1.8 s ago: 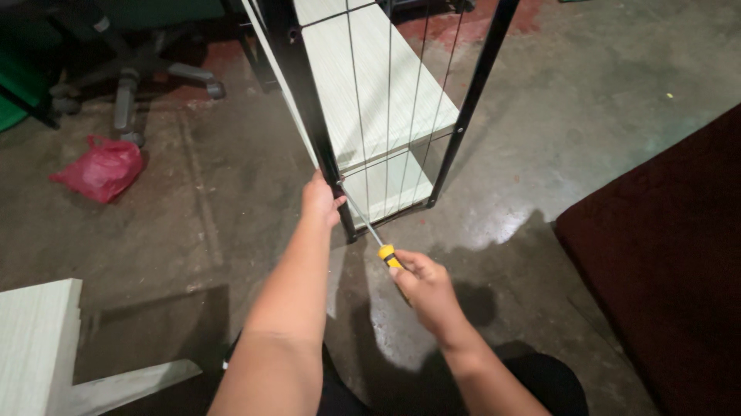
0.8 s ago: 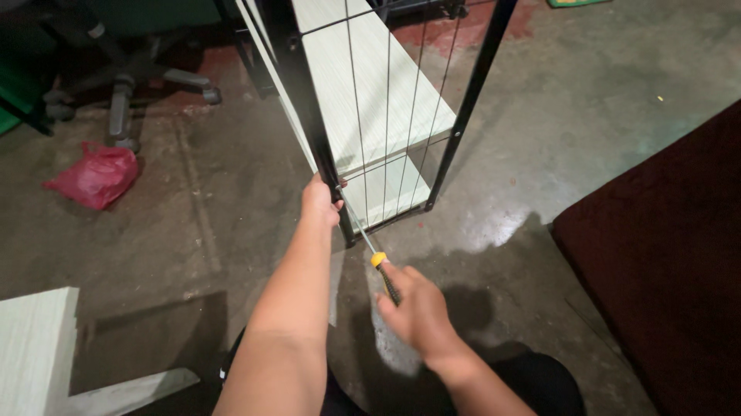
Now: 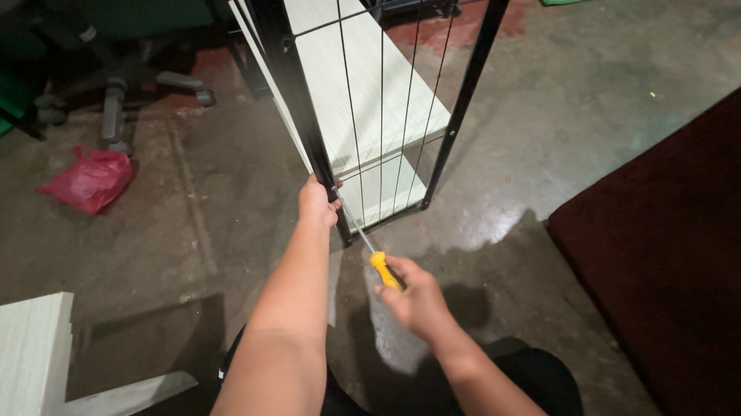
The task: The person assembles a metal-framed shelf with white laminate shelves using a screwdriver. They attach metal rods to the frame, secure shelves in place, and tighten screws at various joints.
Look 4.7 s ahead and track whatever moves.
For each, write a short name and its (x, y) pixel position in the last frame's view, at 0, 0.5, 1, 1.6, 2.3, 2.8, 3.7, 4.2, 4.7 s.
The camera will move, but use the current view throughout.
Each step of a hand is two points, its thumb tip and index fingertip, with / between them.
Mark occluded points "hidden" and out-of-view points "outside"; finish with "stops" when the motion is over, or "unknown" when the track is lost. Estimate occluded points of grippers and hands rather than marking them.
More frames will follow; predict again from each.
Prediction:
right hand: (382, 287)/(386, 257) (389, 290)/(390, 263) (397, 274)/(386, 268) (399, 285)/(389, 263) (410, 277)/(392, 267) (395, 283)/(395, 260) (394, 287)/(402, 264) (417, 283)/(399, 262) (403, 277)/(406, 262)

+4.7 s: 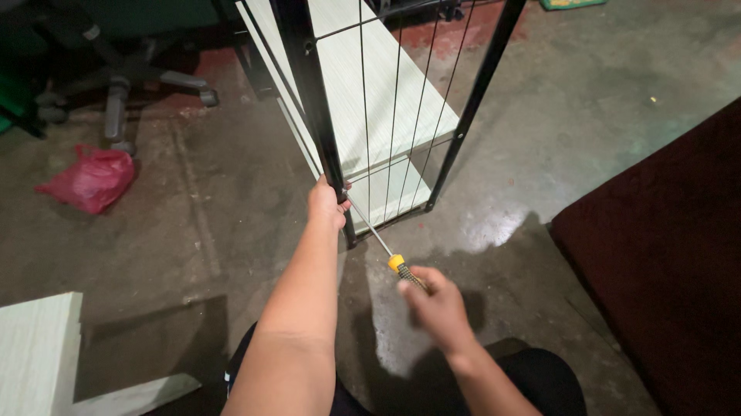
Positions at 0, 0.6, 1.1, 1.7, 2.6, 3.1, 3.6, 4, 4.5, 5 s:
yellow and black screwdriver: (396, 262) (392, 265) (392, 265) (390, 268) (394, 268) (397, 269) (398, 267) (400, 269) (393, 246) (387, 229)
left hand: (327, 172)/(339, 176) (325, 172)/(337, 174) (326, 173)/(338, 175) (325, 172)/(337, 173) (328, 174)/(340, 172) (328, 173)/(339, 171) (326, 174)/(338, 176) (336, 202)/(342, 209) (345, 189)/(351, 194) (349, 192)/(354, 196)
right hand: (408, 280)/(410, 265) (399, 295)/(404, 270) (418, 283)/(400, 271) (396, 292)/(399, 273) (407, 285)/(399, 279) (400, 297)/(404, 272) (399, 296)/(408, 269) (400, 296)/(410, 268) (392, 268)/(398, 252) (386, 253)/(393, 233)

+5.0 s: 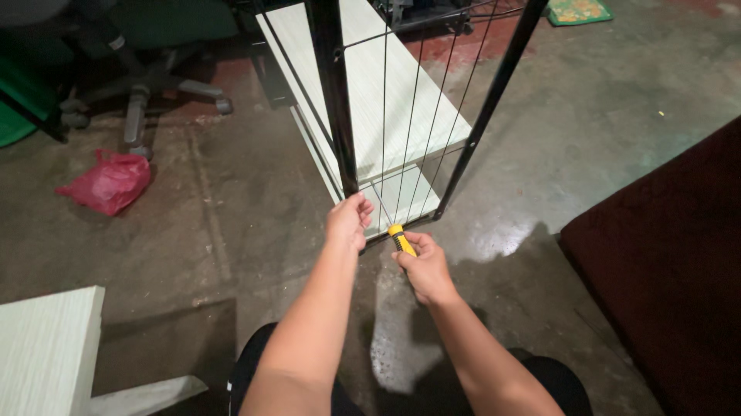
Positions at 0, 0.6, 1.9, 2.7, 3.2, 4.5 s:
yellow and black screwdriver: (396, 231) (396, 229) (397, 227) (403, 238) (429, 258) (493, 243)
left hand: (359, 194)/(363, 198) (358, 193)/(358, 200) (341, 208)/(347, 212) (323, 186)/(333, 185) (362, 214)/(364, 219) (426, 215)/(431, 221)
right hand: (395, 254)/(402, 235) (395, 253)/(401, 235) (398, 249)/(402, 232) (405, 262)/(408, 245) (433, 282)/(435, 264) (486, 260)/(493, 251)

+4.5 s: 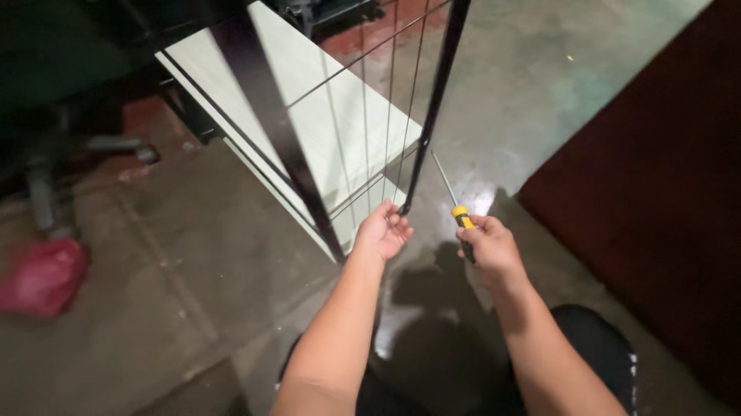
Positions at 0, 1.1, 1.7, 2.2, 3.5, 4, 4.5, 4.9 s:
yellow and black screwdriver: (460, 213) (501, 199) (501, 207) (499, 210) (493, 213) stops
small silver screw: hidden (436, 203) (422, 187) (414, 190) (422, 182) (426, 181) stops
left hand: (390, 203)/(396, 208) (431, 180)/(413, 180) (403, 168)/(410, 171) (400, 171)/(402, 172) (400, 161)/(411, 160) (401, 158)/(412, 159) (401, 157)/(418, 155) (406, 156)/(422, 158)
right hand: (458, 230)/(462, 220) (514, 216)/(504, 202) (516, 226)/(507, 213) (513, 230)/(501, 216) (506, 236)/(501, 216) (513, 233)/(501, 214) (520, 228)/(505, 217) (509, 236)/(500, 220)

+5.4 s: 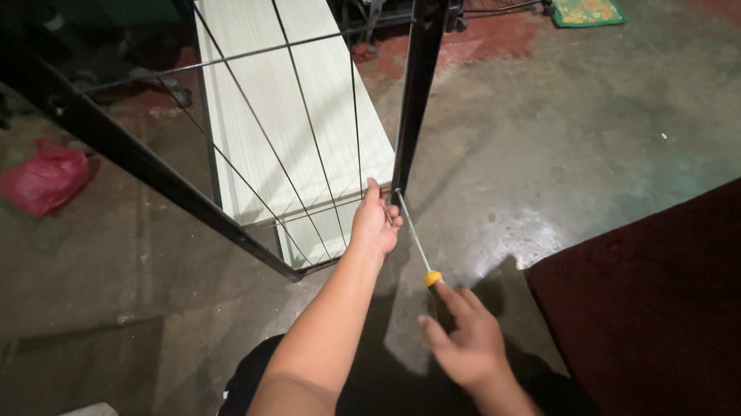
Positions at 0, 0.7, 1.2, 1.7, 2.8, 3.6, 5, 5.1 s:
right hand: (430, 321)/(439, 283) (433, 317)/(439, 283) (448, 311)/(437, 295) (431, 317)/(446, 292) (449, 315)/(444, 285) (462, 312)/(448, 289) (440, 320)/(449, 289) (443, 322)/(449, 289)

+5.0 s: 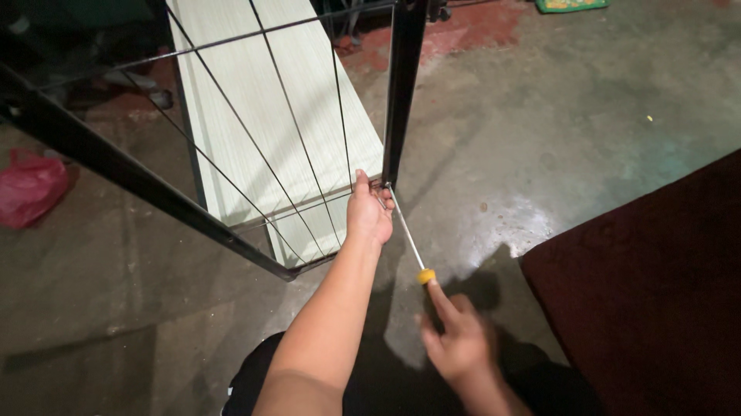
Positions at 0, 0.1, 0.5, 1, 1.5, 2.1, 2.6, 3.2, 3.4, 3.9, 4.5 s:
yellow and black screwdriver: (426, 276) (423, 276) (426, 274) (426, 276) (435, 273) (425, 278) (425, 280) (434, 278) (443, 289) (435, 207) (420, 189)
right hand: (434, 312)/(441, 280) (437, 313)/(441, 280) (444, 302)/(433, 281) (452, 308)/(436, 284) (433, 313)/(443, 287) (439, 310)/(427, 290) (432, 314)/(431, 286) (433, 314)/(447, 280) (445, 327)/(459, 291) (413, 202)/(411, 208) (401, 180)/(392, 185)

